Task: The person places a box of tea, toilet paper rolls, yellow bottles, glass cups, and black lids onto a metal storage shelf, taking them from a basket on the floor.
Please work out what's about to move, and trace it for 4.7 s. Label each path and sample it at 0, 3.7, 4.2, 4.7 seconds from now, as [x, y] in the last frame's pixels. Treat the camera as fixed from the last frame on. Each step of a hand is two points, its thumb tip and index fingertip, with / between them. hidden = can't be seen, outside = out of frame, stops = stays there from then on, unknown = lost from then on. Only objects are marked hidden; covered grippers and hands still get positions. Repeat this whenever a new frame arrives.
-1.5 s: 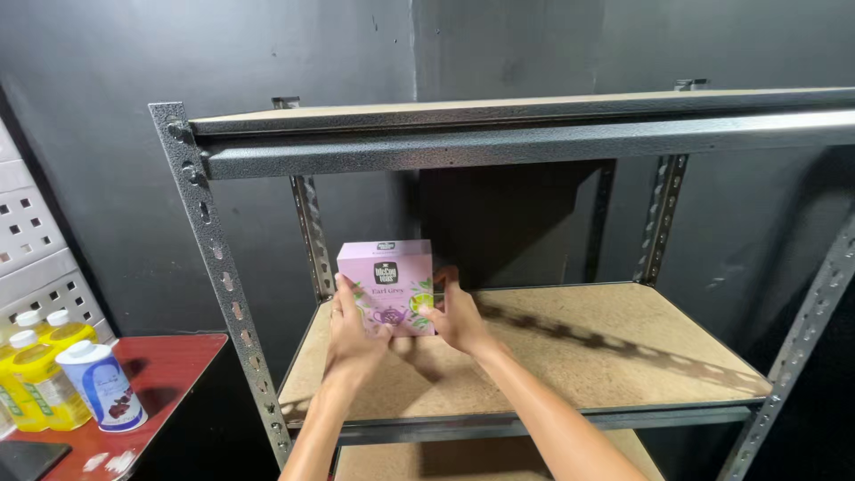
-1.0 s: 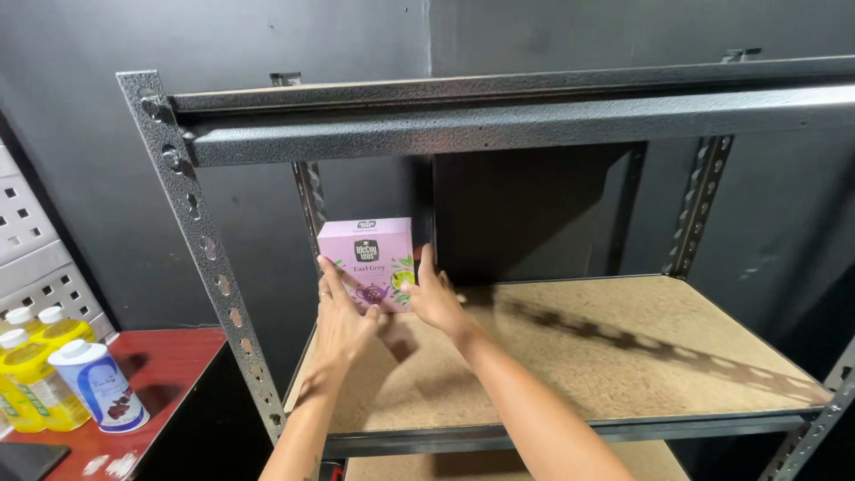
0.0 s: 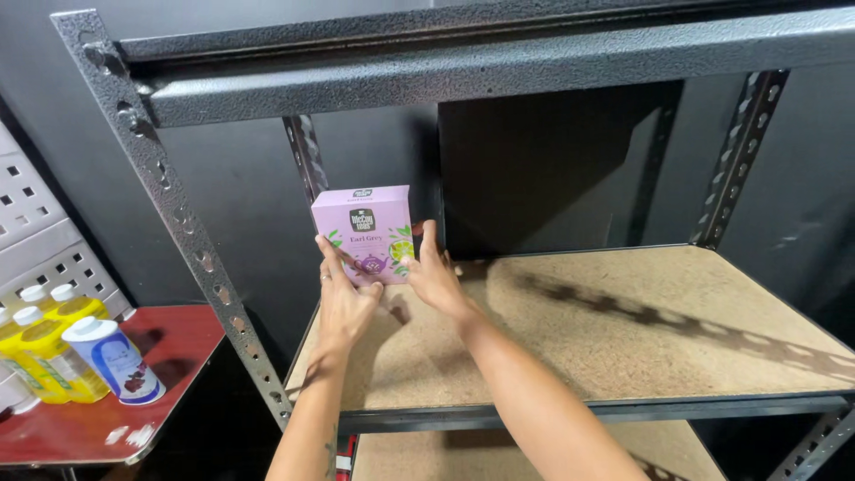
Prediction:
purple Earl Grey tea box: [365, 237] [373, 271] stops

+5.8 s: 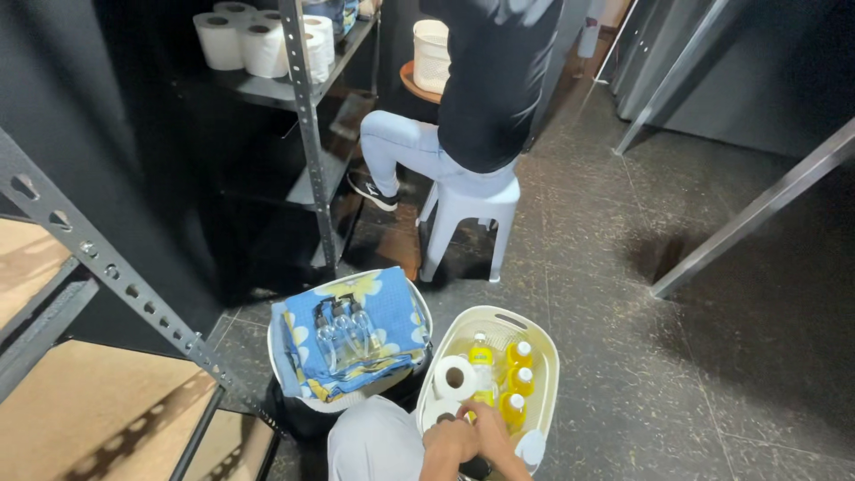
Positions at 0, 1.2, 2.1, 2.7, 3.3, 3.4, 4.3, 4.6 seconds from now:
white toilet paper roll: [442, 420] [293, 427] outside hidden hidden hidden hidden hidden
left hand: [476, 430]/[462, 435] outside/[234, 392] unknown
right hand: [464, 430]/[460, 422] [365, 446]/[305, 340] unknown

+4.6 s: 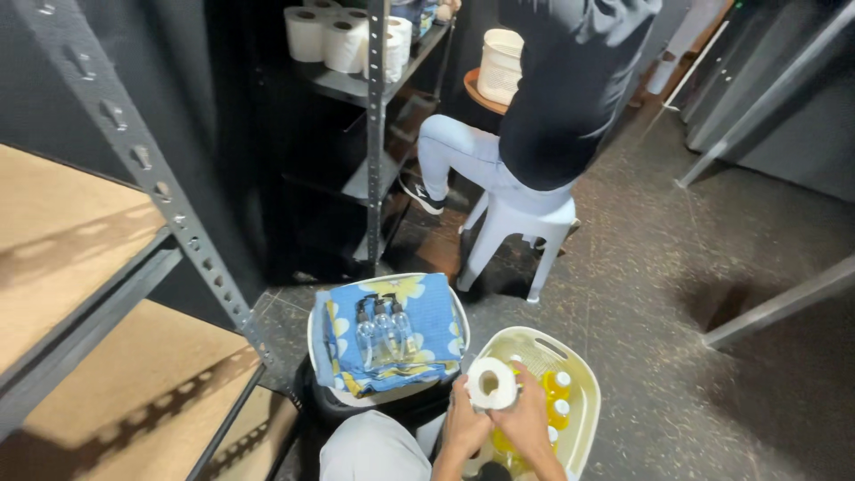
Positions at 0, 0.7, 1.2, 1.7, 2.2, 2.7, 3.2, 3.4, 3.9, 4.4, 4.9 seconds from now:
white toilet paper roll: [492, 385] [1, 374] outside outside outside stops
white toilet paper roll: hidden hidden hidden hidden hidden hidden hidden [463, 437] [470, 445] [461, 422] [457, 388]
left hand: [487, 419]/[465, 378] [105, 427]/outside outside unknown
right hand: [488, 411]/[515, 363] [152, 385]/[133, 267] outside outside outside [330, 399]/[318, 398] [461, 429]/[455, 432] [478, 453]/[476, 452] [471, 461]/[474, 462] [460, 438]/[468, 442] [469, 398]/[457, 385]

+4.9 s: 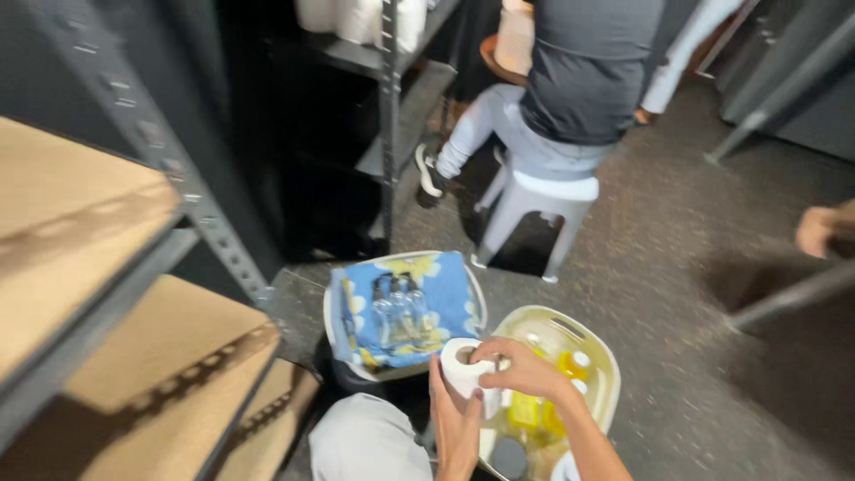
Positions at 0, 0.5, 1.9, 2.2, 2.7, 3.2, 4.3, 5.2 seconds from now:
white toilet paper roll: [469, 373] [10, 426] hidden hidden hidden hidden hidden hidden
white toilet paper roll: [489, 383] [489, 383] [489, 383] [489, 383] [489, 383] [488, 377] [484, 393] outside
left hand: [476, 390]/[432, 358] outside unknown
right hand: [481, 383]/[470, 370] [137, 415]/[103, 302] unknown

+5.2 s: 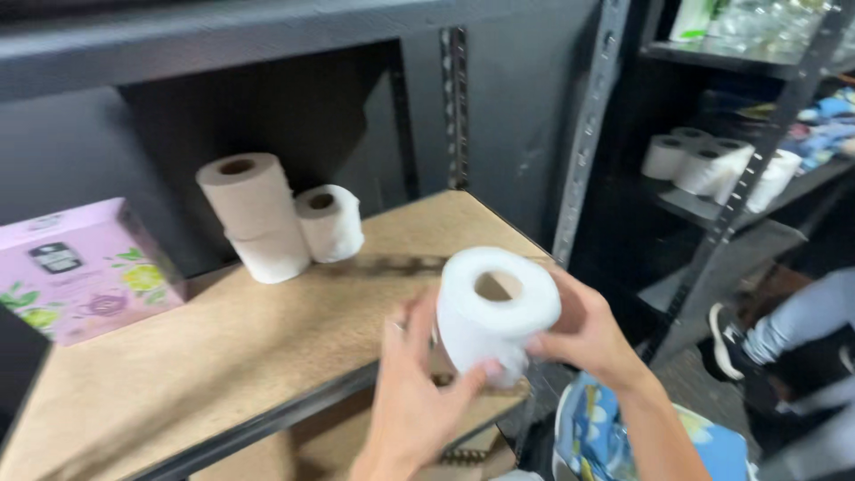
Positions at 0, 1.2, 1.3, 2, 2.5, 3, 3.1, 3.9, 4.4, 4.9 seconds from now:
white toilet paper roll: [496, 313] [315, 171] stops
orange bottle with white cap: outside outside outside outside outside outside outside outside outside [337, 327]
left hand: [495, 365]/[445, 287] [275, 246]/[240, 197] [274, 251]/[240, 202] [516, 412]/[530, 389] outside outside outside outside outside/[593, 474] [379, 371]/[330, 335]
right hand: [525, 348]/[516, 271] [333, 183]/[341, 145] [339, 188]/[347, 150] [608, 406]/[613, 375] outside outside outside outside outside/[661, 465] [368, 388]/[381, 296]

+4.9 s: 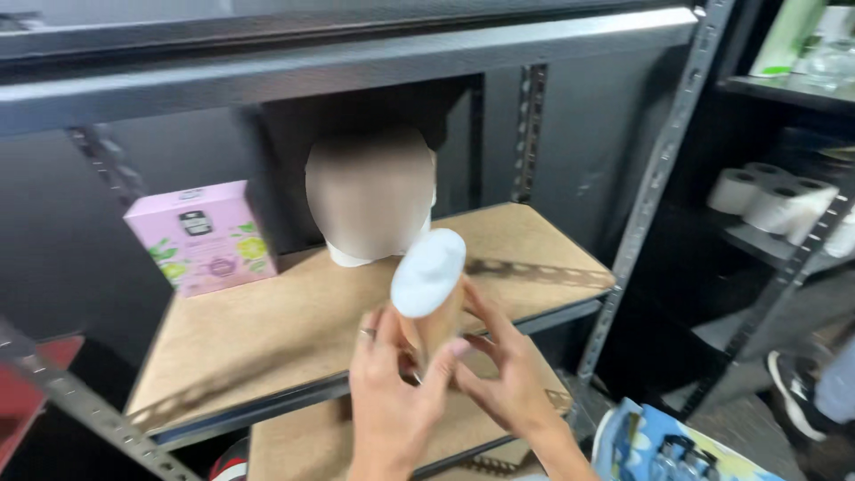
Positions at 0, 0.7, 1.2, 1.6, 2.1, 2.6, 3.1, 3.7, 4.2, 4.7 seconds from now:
orange bottle with white cap: [430, 301] [280, 226] [282, 212] [280, 210] [284, 223] stops
left hand: [459, 344]/[417, 309] [295, 265]/[261, 234] [302, 250]/[272, 223] [298, 254]/[269, 225] [321, 301]/[295, 257] [562, 439]/[563, 389] outside outside outside outside
right hand: [446, 358]/[460, 284] [300, 283]/[302, 232] [293, 250]/[291, 217] [290, 253]/[289, 219] [355, 313]/[344, 277] [620, 440]/[617, 413] outside outside outside outside

